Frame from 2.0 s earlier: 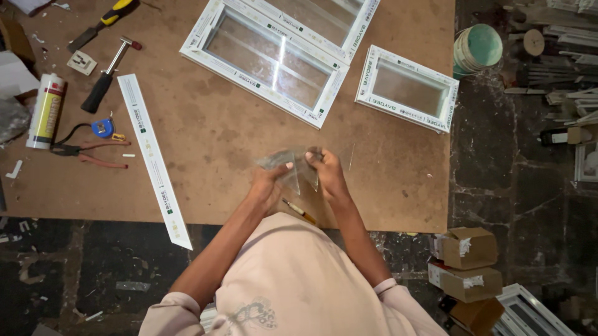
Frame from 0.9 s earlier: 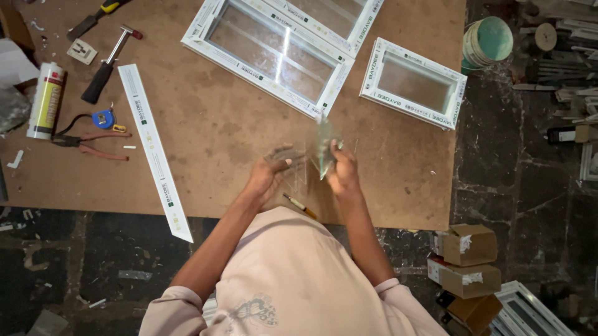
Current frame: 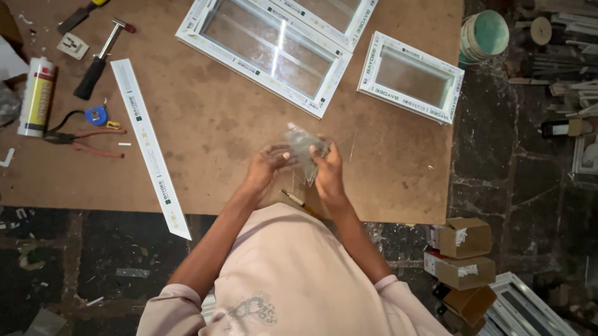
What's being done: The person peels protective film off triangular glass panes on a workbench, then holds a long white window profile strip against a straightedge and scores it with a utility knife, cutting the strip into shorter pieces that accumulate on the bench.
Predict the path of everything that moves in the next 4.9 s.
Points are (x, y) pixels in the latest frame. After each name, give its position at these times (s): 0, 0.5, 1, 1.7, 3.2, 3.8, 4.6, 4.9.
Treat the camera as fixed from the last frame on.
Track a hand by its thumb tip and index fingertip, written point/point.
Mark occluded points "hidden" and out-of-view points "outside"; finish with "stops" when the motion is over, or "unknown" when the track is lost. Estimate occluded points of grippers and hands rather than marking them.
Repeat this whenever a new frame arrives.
triangular patterned glass piece: hidden hidden hidden hidden (226, 167) (223, 152) stops
triangular patterned glass piece: hidden hidden hidden hidden hidden hidden (234, 208) (247, 201)
triangular patterned glass piece: hidden hidden hidden hidden hidden hidden (335, 186) (322, 187)
left hand: (286, 154)/(289, 146) (281, 147)/(289, 146) (283, 153)/(285, 128) (283, 159)/(282, 136) (225, 153)/(223, 148) (216, 173)/(220, 172) (235, 201)/(239, 198) (245, 192)/(248, 184)
right hand: (313, 149)/(317, 138) (319, 144)/(320, 137) (298, 143)/(316, 124) (309, 149)/(311, 144) (300, 122)/(308, 113) (299, 153)/(302, 143) (330, 171)/(332, 163) (318, 178)/(324, 168)

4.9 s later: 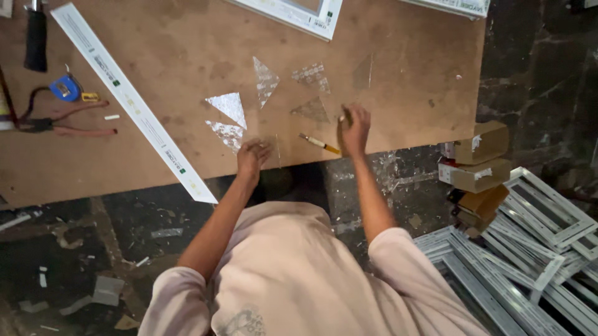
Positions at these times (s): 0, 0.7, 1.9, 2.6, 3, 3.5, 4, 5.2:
yellow-handled glass cutter: (320, 144) (312, 152) (227, 136) (221, 143) (255, 151) (268, 148) (290, 133) (272, 156)
triangular patterned glass piece: (227, 133) (227, 133) (210, 135) (209, 134) (214, 131) (217, 130) (219, 129) (220, 135)
triangular patterned glass piece: (266, 151) (276, 150) hidden (255, 145) (246, 138) (259, 136) (276, 139) (263, 144)
left hand: (260, 140)/(261, 131) (268, 135)/(245, 120) (207, 130)/(182, 125) (223, 142)/(208, 120) (214, 137)/(211, 122) (211, 135)/(209, 123) (222, 124)/(221, 117) (221, 125)/(223, 123)
right hand: (339, 110)/(344, 98) (303, 144)/(295, 146) (212, 146)/(214, 126) (205, 144)/(208, 136) (241, 148)/(248, 144) (257, 148)/(260, 135) (281, 130)/(282, 123) (265, 154)/(261, 149)

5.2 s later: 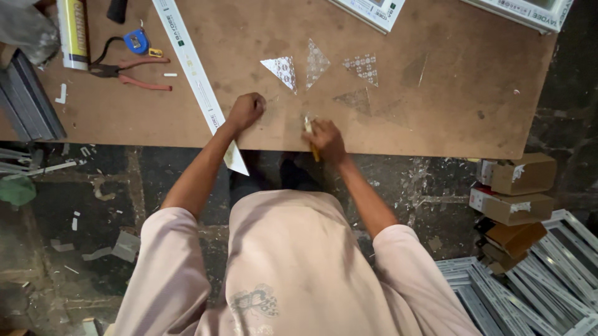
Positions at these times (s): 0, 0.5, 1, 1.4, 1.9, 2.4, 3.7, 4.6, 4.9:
yellow-handled glass cutter: (311, 139) (312, 146) (323, 144) (328, 150) (323, 147) (325, 149) (362, 113) (365, 105) (368, 103)
triangular patterned glass piece: (282, 70) (282, 70) (287, 77) (282, 72) (274, 73) (266, 74) stops
triangular patterned glass piece: (363, 67) (363, 67) (363, 67) (363, 67) (363, 67) (363, 67) (360, 74) (349, 75) (354, 69)
left hand: (267, 100)/(269, 99) (268, 99)/(265, 95) (295, 66)/(298, 59) (292, 66)/(295, 59) (284, 70)/(288, 57) (315, 78)/(307, 49) (366, 80)/(377, 59) (367, 68)/(379, 47) (373, 67)/(386, 51)
right hand: (304, 136)/(301, 130) (298, 145)/(301, 137) (310, 139)/(315, 133) (316, 148)/(322, 143) (311, 146)/(316, 139) (314, 146)/(318, 140) (345, 112)/(358, 98) (355, 113)/(360, 95) (350, 114)/(362, 94)

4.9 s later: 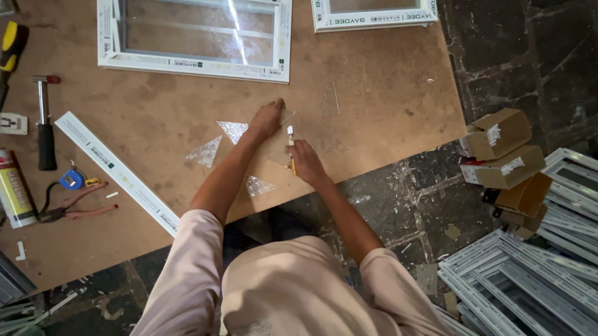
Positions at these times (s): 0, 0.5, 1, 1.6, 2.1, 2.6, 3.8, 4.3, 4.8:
long white profile strip: (121, 177) (121, 177) (121, 177) (121, 177) (130, 183) (148, 185) (178, 188) stops
yellow-handled glass cutter: (292, 149) (300, 146) (312, 163) (322, 157) (241, 176) (179, 155) (208, 179) (229, 193) (218, 196)
triangular patterned glass piece: (206, 152) (206, 152) (206, 152) (206, 152) (206, 152) (206, 152) (218, 186) (216, 189) hidden
triangular patterned glass piece: (234, 131) (234, 131) (234, 131) (234, 131) (234, 131) (165, 141) (175, 141) stops
triangular patterned glass piece: (283, 116) (278, 119) (260, 125) stops
triangular patterned glass piece: (279, 160) (279, 160) (289, 153) (291, 154) (266, 122) stops
triangular patterned glass piece: hidden hidden (320, 155) (315, 158) (283, 151) stops
left hand: (284, 117)/(288, 100) (283, 111)/(286, 102) (282, 158)/(279, 142) (292, 164)/(286, 147) (177, 192)/(147, 187) (188, 198)/(157, 195) (226, 209)/(194, 189) (228, 209)/(197, 190) (227, 209)/(199, 191)
right hand: (281, 165)/(281, 145) (286, 153)/(290, 141) (296, 160)/(302, 149) (312, 152)/(318, 144) (232, 181)/(231, 164) (169, 167)/(165, 151) (195, 188)/(197, 178) (220, 193)/(214, 181) (212, 201)/(209, 190)

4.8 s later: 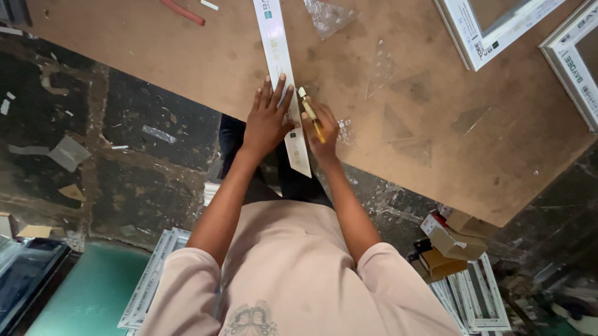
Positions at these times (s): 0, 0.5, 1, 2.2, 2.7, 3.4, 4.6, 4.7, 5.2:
long white profile strip: (280, 69) (279, 65) (279, 65) outside (296, 5) outside outside outside (295, 15)
yellow-handled glass cutter: (311, 114) (302, 112) (307, 139) (346, 27) (338, 23) (298, 54) (299, 37) (298, 40) (353, 85)
triangular patterned glass piece: (328, 17) (328, 17) (328, 17) (334, 5) outside stops
left hand: (296, 126)/(291, 86) (296, 122)/(292, 86) (295, 127)/(291, 85) (324, 31)/outside (298, 54)/outside (275, 53)/outside (282, 52)/outside (282, 50)/outside (288, 56)/outside
right hand: (303, 114)/(307, 100) (293, 111)/(296, 92) (301, 136)/(300, 122) (334, 6)/outside (332, 12)/outside (294, 45)/(310, 33) (298, 25)/(312, 13) (297, 29)/(309, 18) (356, 81)/(366, 70)

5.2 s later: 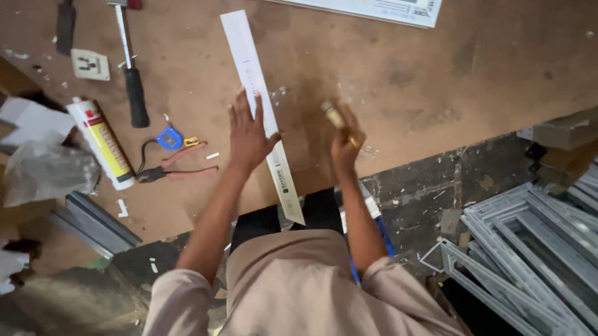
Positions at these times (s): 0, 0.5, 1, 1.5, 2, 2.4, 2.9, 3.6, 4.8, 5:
long white profile strip: (264, 119) (290, 122) (308, 126) (311, 125) (310, 124) (310, 123) (310, 122) (310, 126) (333, 129) (332, 126)
yellow-handled glass cutter: (340, 124) (332, 121) (346, 130) (332, 128) (325, 124) (327, 125) (327, 121) (325, 122) (368, 153) (375, 151)
triangular patterned glass piece: hidden (316, 105) (328, 107) hidden hidden hidden hidden hidden (311, 106) (311, 106)
left hand: (281, 136)/(255, 94) (302, 138)/(276, 111) (324, 136)/(295, 108) (313, 141)/(315, 92) (313, 142)/(315, 94) (312, 142)/(313, 94) (313, 142)/(314, 95) (311, 143)/(315, 95) (343, 141)/(325, 109) (345, 139)/(325, 113)
right hand: (340, 121)/(341, 105) (319, 129)/(321, 104) (342, 123)/(343, 109) (326, 125)/(330, 108) (319, 118)/(324, 101) (322, 119)/(325, 101) (320, 116)/(323, 100) (318, 115)/(321, 99) (372, 152)/(375, 130) (374, 155)/(376, 127)

